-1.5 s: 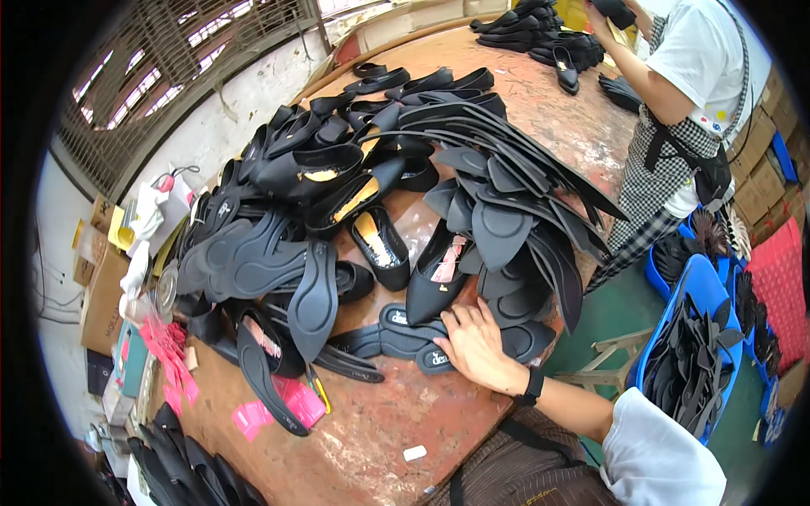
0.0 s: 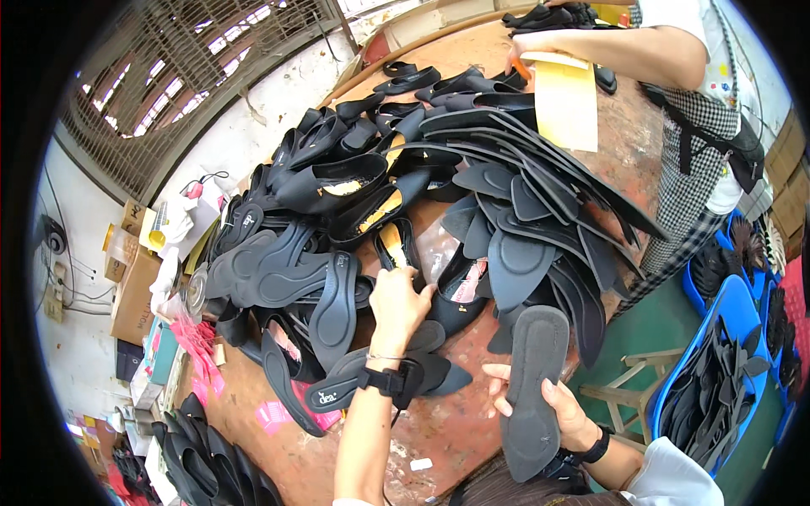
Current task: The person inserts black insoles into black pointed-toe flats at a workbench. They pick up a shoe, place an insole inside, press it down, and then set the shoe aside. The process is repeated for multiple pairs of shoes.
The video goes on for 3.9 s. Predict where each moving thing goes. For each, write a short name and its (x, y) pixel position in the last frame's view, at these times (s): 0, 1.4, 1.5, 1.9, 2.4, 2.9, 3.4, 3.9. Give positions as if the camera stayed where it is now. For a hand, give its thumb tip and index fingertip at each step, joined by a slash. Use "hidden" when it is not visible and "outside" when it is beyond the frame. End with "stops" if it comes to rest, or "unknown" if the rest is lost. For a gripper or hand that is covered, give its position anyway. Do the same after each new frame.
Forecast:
black pointed flat with yellow interior: (397, 250) (429, 449) (429, 449) (428, 440) (441, 424) (439, 422) (448, 416) (429, 464)
black cushioned insole: (534, 390) (433, 462) (432, 463) (435, 447) (443, 439) (436, 435) (453, 426) (425, 471)
left hand: (431, 287)/(411, 272) (398, 500)/(379, 485) (390, 498)/(379, 488) (463, 490)/(433, 475) (498, 483)/(482, 470) (495, 480)/(479, 461) (500, 475)/(484, 463) outside/(439, 505)
right hand: (548, 380)/(489, 369) (418, 502)/(391, 496) (418, 500)/(394, 492) (419, 409)/(413, 397) (451, 444)/(436, 432) (461, 442)/(431, 411) (450, 427)/(442, 403) (429, 452)/(418, 447)

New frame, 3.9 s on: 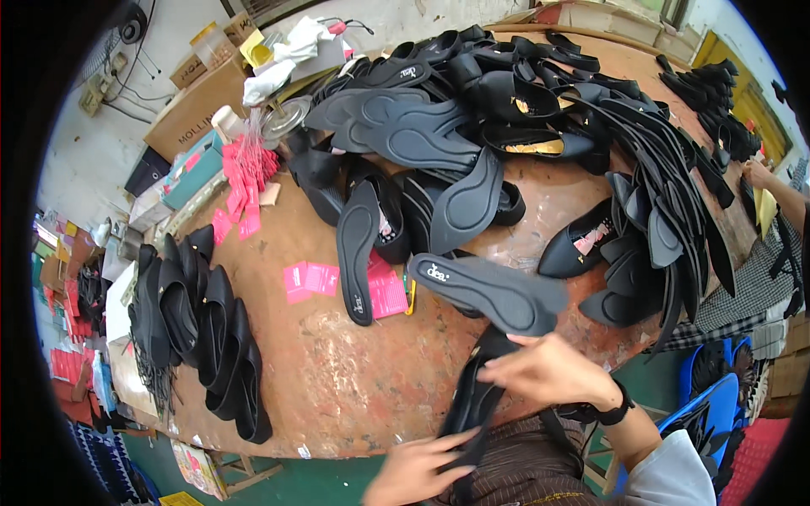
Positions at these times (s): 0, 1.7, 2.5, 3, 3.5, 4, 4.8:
black pointed flat with yellow interior: (476, 398) (216, 280) stops
black pointed flat with pink interior: (386, 221) (386, 221) (373, 203) (452, 407) (458, 397) (462, 394) (489, 363)
black insole with grey underside: (509, 276) (591, 346) (591, 345) (521, 384) (468, 408) (471, 405) (506, 401)
black insole with white logo: (483, 291) (577, 333) (517, 277) stops
black insole with small logo: (356, 250) (356, 250) (313, 253) (278, 292) stops
left hand: (467, 471)/(469, 447) (494, 365)/(514, 315) (391, 267)/(377, 250) (406, 448)/(402, 433) (444, 452)/(373, 408) (406, 431)/(403, 423) (511, 451)/(498, 440)
right hand: (504, 381)/(493, 372) (686, 307)/(677, 274) (611, 328)/(585, 303) (518, 415)/(504, 375) (437, 437)/(422, 420) (440, 438)/(419, 426) (512, 420)/(501, 398)

